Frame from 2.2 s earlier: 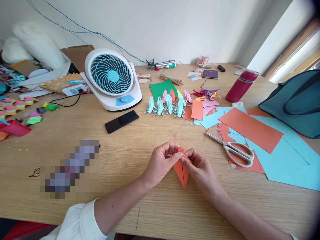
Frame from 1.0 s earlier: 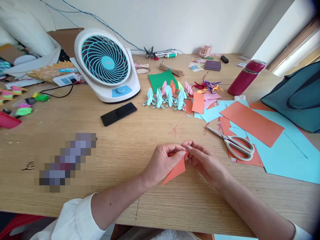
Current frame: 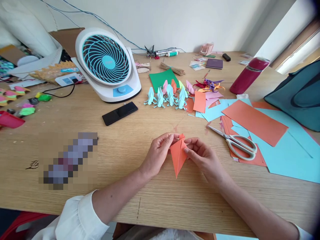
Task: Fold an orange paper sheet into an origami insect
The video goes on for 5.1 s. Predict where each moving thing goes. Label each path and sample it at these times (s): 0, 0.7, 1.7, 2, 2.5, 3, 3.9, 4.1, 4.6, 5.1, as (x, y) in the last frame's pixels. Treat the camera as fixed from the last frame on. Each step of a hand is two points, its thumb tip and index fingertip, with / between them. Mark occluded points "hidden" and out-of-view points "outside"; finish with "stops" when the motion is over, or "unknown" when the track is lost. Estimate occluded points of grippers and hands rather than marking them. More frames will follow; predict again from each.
orange folded origami paper: (178, 155) (180, 149) (180, 148) (189, 152) (182, 155) (182, 154) (179, 148) (179, 148) (176, 160) (176, 160)
left hand: (175, 136)/(182, 138) (182, 143)/(179, 139) (177, 142)/(174, 142) (176, 153)/(181, 148) (148, 105)/(153, 101) (157, 120)/(160, 120) (177, 141)/(177, 138) (174, 143)/(176, 142) (173, 156)/(176, 157) (173, 157)/(174, 158)
right hand: (185, 148)/(185, 144) (192, 142)/(188, 144) (190, 148)/(184, 142) (188, 150)/(186, 142) (187, 155)/(176, 148) (187, 150)/(181, 146) (185, 145)/(184, 143) (186, 148)/(183, 146) (184, 158)/(177, 158) (184, 154)/(182, 158)

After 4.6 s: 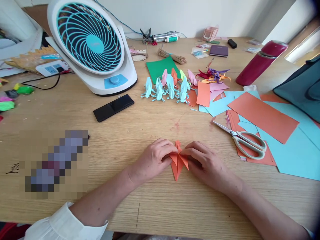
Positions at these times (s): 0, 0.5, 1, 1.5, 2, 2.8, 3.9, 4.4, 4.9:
left hand: (175, 156)/(179, 157) (175, 157)/(177, 158) (175, 162)/(180, 157) (178, 163)/(179, 155) (176, 161)/(178, 161) (174, 165)/(179, 160) (174, 167)/(178, 161) (172, 167)/(178, 161) (169, 169)/(176, 163)
right hand: (188, 158)/(180, 158) (188, 154)/(185, 158) (187, 155)/(185, 160) (186, 152)/(187, 157) (185, 150)/(186, 154) (184, 151)/(184, 151) (196, 165)/(181, 156) (197, 168)/(181, 160) (196, 167)/(182, 160)

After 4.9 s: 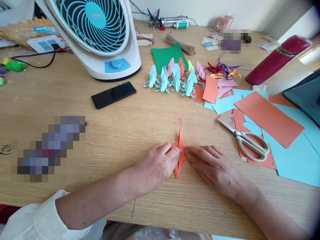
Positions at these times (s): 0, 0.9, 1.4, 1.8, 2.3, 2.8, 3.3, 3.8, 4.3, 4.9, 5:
left hand: (168, 163)/(175, 158) (175, 164)/(182, 154) (171, 164)/(177, 158) (170, 163)/(180, 158) (175, 158)/(179, 157) (173, 153)/(177, 155) (173, 148)/(173, 147) (170, 152)/(176, 150) (168, 159)/(178, 150) (162, 159)/(178, 150) (165, 164)/(178, 149)
right hand: (196, 164)/(182, 156) (196, 165)/(181, 155) (189, 155)/(180, 147) (186, 143)/(180, 134) (192, 141)/(189, 141) (186, 163)/(179, 162) (185, 166)/(178, 167) (186, 165)/(178, 159) (189, 163)/(179, 156) (190, 163)/(180, 154) (191, 164)/(180, 153)

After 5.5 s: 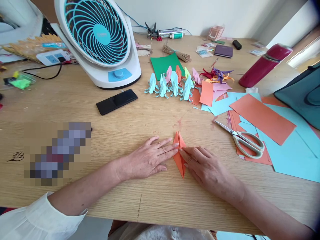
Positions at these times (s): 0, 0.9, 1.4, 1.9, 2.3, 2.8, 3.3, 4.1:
orange folded origami paper: (179, 154) (178, 153) (180, 156) (180, 161) (181, 189) (178, 219) (190, 224) (185, 139)
left hand: (167, 167)/(179, 150) (174, 166)/(184, 145) (179, 155)/(183, 139) (177, 159)/(181, 142) (177, 187)/(181, 164) (181, 233)/(179, 187) outside/(184, 228) (191, 146)/(186, 151)
right hand: (188, 164)/(180, 158) (187, 163)/(184, 162) (184, 163)/(181, 161) (186, 171)/(179, 164) (185, 215)/(178, 193) (183, 229)/(174, 214) (197, 233)/(187, 234) (183, 138)/(184, 144)

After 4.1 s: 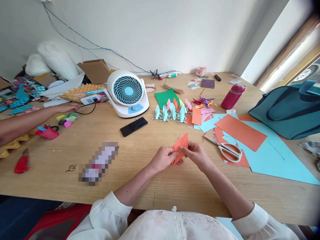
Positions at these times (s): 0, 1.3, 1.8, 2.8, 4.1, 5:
orange folded origami paper: (181, 148) (180, 151) (177, 147) (177, 154) (175, 156) (174, 158)
left hand: (184, 151)/(184, 157) (172, 149)/(183, 146) (173, 146)/(172, 148) (176, 149)/(176, 149) (176, 152)/(177, 153) (174, 149)/(173, 156)
right hand: (179, 147)/(181, 151) (181, 147)/(179, 140) (186, 145)/(181, 142) (178, 155)/(177, 157) (178, 159)/(175, 155) (174, 164)/(171, 160)

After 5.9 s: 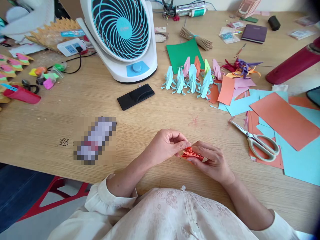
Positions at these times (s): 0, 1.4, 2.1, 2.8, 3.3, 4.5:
orange folded origami paper: (190, 154) (194, 148) (198, 132) (197, 142) (194, 142) (190, 138)
left hand: (194, 146)/(188, 150) (189, 135)/(194, 135) (197, 141)/(196, 147) (199, 146)/(192, 149) (195, 142)/(186, 149) (190, 136)/(182, 144)
right hand: (189, 158)/(186, 154) (199, 148)/(193, 140) (212, 138)/(215, 124) (198, 141)/(198, 147) (197, 142)/(197, 149) (202, 143)/(197, 135)

